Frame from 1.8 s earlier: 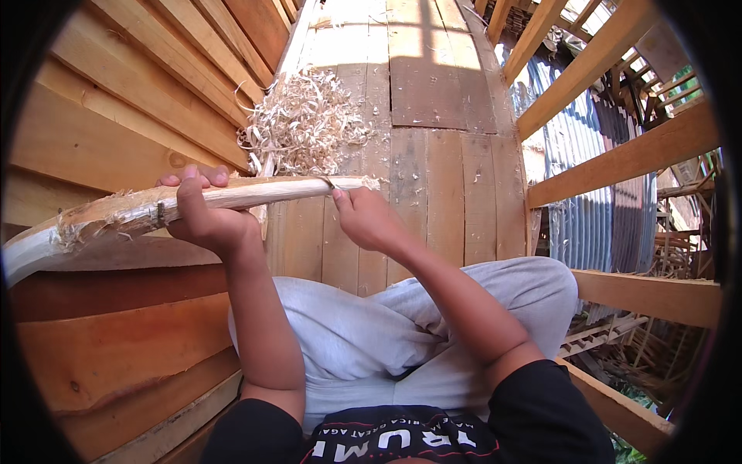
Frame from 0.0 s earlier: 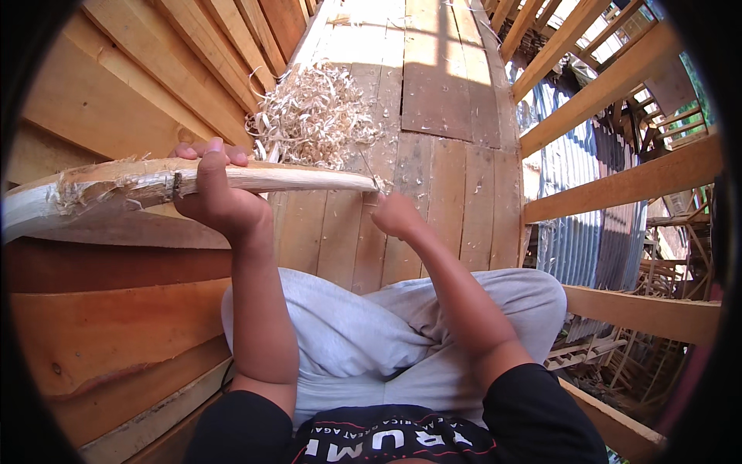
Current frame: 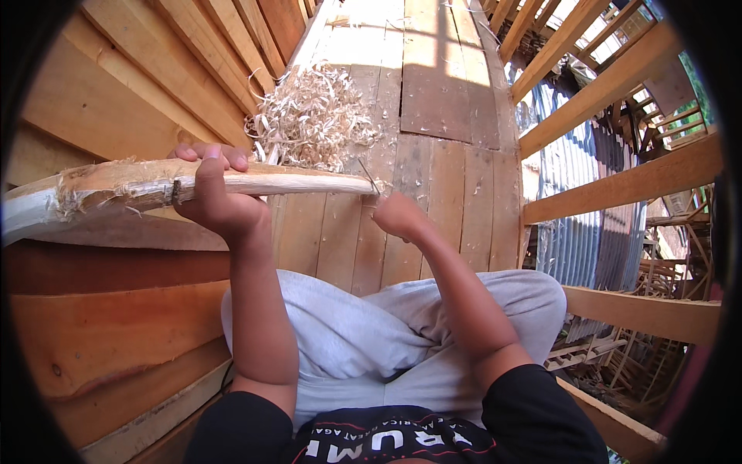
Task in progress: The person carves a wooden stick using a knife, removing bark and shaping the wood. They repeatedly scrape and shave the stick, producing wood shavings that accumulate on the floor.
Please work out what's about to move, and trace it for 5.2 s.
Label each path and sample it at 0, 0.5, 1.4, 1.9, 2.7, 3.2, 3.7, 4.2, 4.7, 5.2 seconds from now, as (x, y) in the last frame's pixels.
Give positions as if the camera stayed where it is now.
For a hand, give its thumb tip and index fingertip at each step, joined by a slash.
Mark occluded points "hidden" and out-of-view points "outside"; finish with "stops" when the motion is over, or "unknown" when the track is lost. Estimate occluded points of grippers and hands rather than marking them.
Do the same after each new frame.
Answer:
long pale wooden stick: (199, 180) (197, 188) (215, 193) (235, 196) (243, 191) (198, 182) (195, 180) stops
carving knife: (377, 190) (385, 199) (380, 201) (376, 198) (383, 199) (383, 177) (344, 187) (379, 194) (374, 188) (343, 185)
left hand: (214, 149)/(193, 151) (215, 160)/(190, 161) (238, 171)/(205, 165) (257, 173)/(215, 163) (267, 170)/(225, 158) (216, 160)/(190, 159) (216, 158)/(194, 156) (218, 153)/(199, 152) (215, 153)/(196, 152) (204, 141)/(193, 153)
right hand: (379, 202)/(390, 219) (390, 206)/(403, 227) (381, 209)/(395, 226) (382, 220)/(383, 216) (389, 222)/(392, 224) (381, 196)/(388, 205) (359, 197)/(367, 208) (382, 201)/(386, 212) (373, 201)/(379, 212) (351, 194)/(356, 206)

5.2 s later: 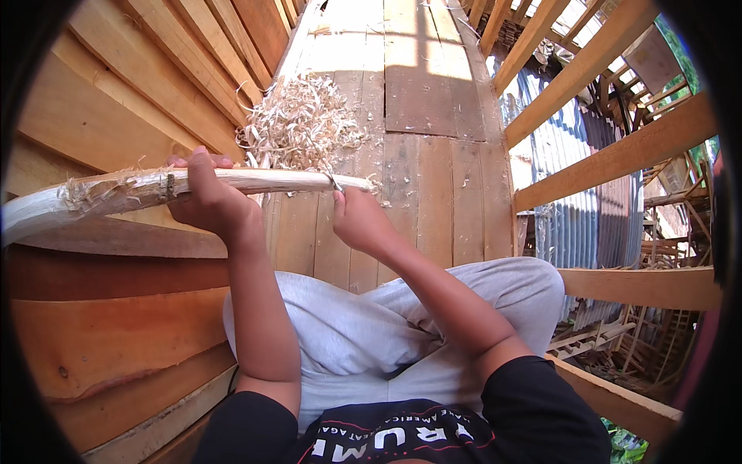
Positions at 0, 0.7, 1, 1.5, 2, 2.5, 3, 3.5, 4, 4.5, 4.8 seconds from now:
long pale wooden stick: (191, 181) (188, 174) (191, 176) (191, 177) (188, 178) (194, 171) (191, 178) (199, 178) (204, 177) (210, 165) (216, 164)
carving knife: (336, 186) (352, 184) (363, 187) (353, 185) (345, 184) (374, 187) (371, 190) (380, 198) stops
left hand: (200, 148)/(191, 160) (193, 143)/(169, 156) (196, 143)/(174, 152) (193, 146)/(186, 157) (197, 149)/(183, 157) (203, 148)/(199, 161) (204, 152)/(188, 162) (217, 148)/(201, 156) (220, 149)/(204, 154) (230, 138)/(211, 138) (233, 138)/(219, 140)
right hand: (344, 194)/(350, 205) (349, 196)/(357, 206) (363, 194)/(367, 204) (357, 196)/(363, 209) (355, 204)/(359, 215) (371, 199)/(376, 211) (372, 201)/(382, 216) (386, 214)/(394, 225) stops

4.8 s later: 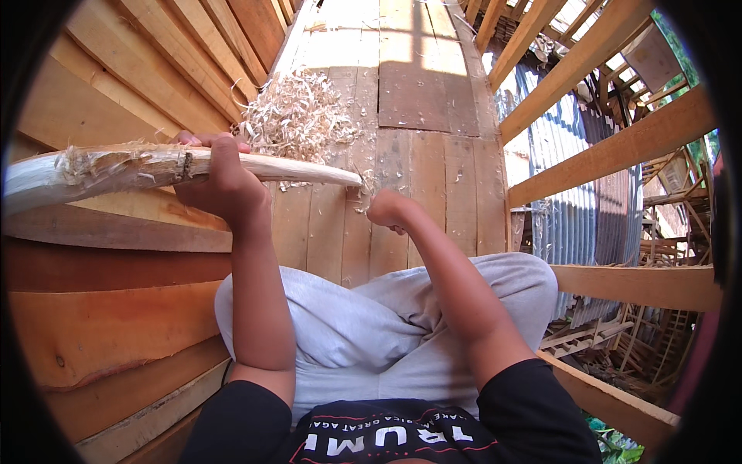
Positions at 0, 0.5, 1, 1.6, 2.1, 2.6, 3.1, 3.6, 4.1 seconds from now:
long pale wooden stick: (204, 161) (205, 166) (204, 185) (212, 166) (224, 160) (219, 161) (229, 161) (230, 127) (194, 160)
left hand: (220, 136)/(207, 138) (229, 140)/(213, 142) (218, 159)/(196, 159) (231, 138)/(219, 149) (244, 132)/(232, 145) (247, 134)/(220, 140) (261, 138)/(230, 138) (278, 134)/(245, 111) (220, 157)/(200, 137)

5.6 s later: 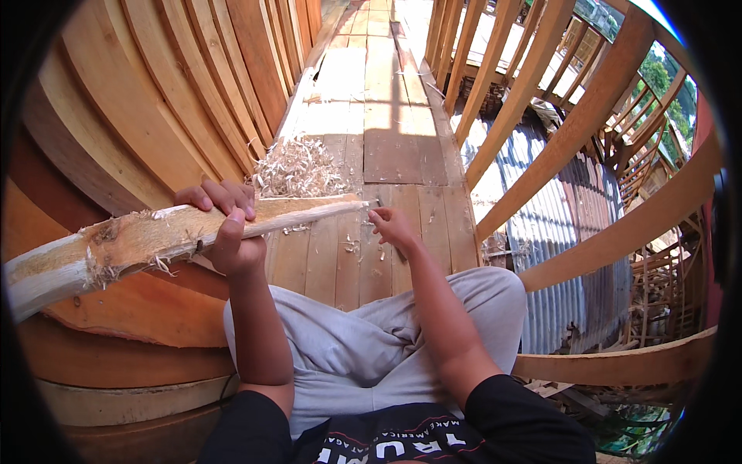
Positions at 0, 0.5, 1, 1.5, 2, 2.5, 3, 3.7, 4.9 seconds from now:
long pale wooden stick: (217, 226) (208, 236) (216, 238) (208, 241) (209, 231) (206, 236) (201, 240) (210, 240) (251, 237)
left hand: (236, 213)/(206, 200) (228, 226)/(198, 216) (236, 228)/(206, 217) (226, 233)/(197, 219) (232, 221)/(204, 209) (223, 230)/(196, 214) (213, 236)/(188, 220) (230, 227)/(202, 219) (270, 227)/(241, 216)
right hand: (370, 212)/(371, 214) (386, 191)/(382, 194) (387, 194)/(386, 197) (384, 201)/(381, 201) (379, 211)/(382, 203) (377, 221)/(383, 231) (371, 208)/(371, 216) (377, 196)/(365, 200) (388, 202)/(390, 209)

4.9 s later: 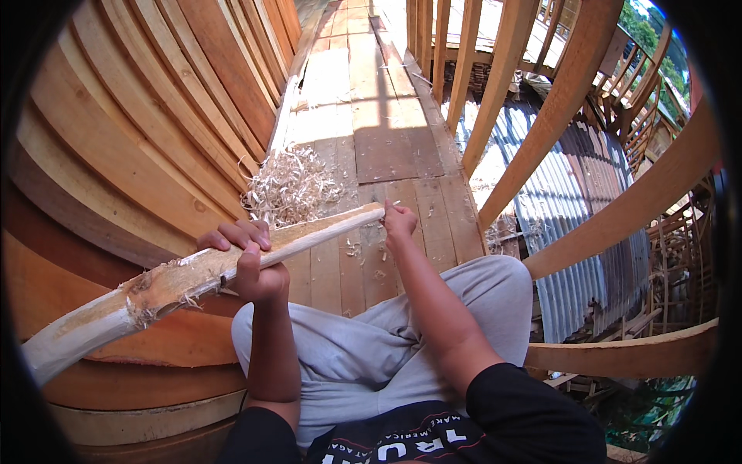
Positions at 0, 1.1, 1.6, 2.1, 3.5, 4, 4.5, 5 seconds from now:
long pale wooden stick: (234, 261) (205, 268) (204, 265) (219, 240) (235, 237) (229, 242) (249, 231) (239, 228)
left hand: (251, 249)/(222, 242) (220, 261)/(193, 252) (220, 258)/(194, 246) (237, 233)/(213, 217) (234, 244)/(203, 224) (224, 249)/(194, 232) (254, 232)/(226, 213) (246, 228)/(221, 208)
right hand: (385, 201)/(388, 208) (384, 195)/(381, 195) (379, 201)/(381, 206) (371, 247)/(375, 250) (420, 207)/(425, 214) (419, 192)/(421, 192) (426, 223)/(426, 224) (410, 217)/(413, 217)

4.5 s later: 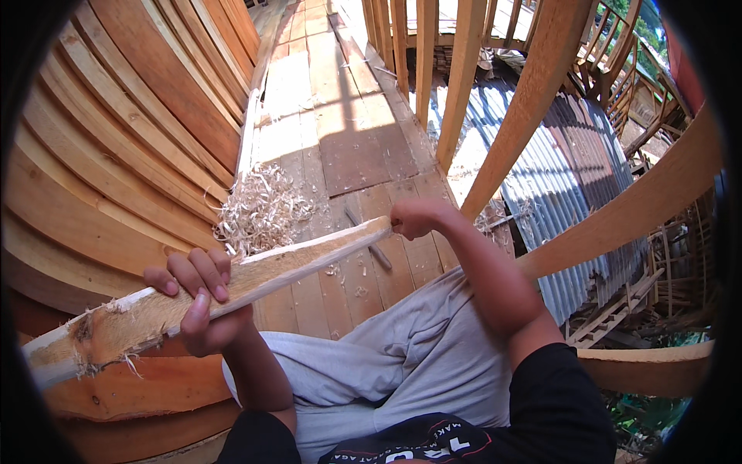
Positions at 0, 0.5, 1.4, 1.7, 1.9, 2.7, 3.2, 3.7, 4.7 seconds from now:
long pale wooden stick: (195, 302) (186, 298) (192, 309) (193, 319) (189, 319) (207, 314) (200, 315) (200, 344) (133, 324)
left hand: (200, 303)/(170, 287) (191, 298)/(166, 281) (201, 311)/(172, 299) (201, 318)/(171, 307) (194, 322)/(165, 313) (213, 314)/(181, 308) (209, 309)/(177, 302) (211, 346)/(176, 336) (137, 327)/(115, 311)
right hand: (402, 232)/(402, 232) (384, 228)/(388, 226) (405, 197)/(413, 205) (411, 184)/(412, 190) (404, 167)/(400, 172) (405, 156)/(405, 163) (400, 161)/(401, 166) (410, 155)/(408, 158) (370, 253)/(384, 247)

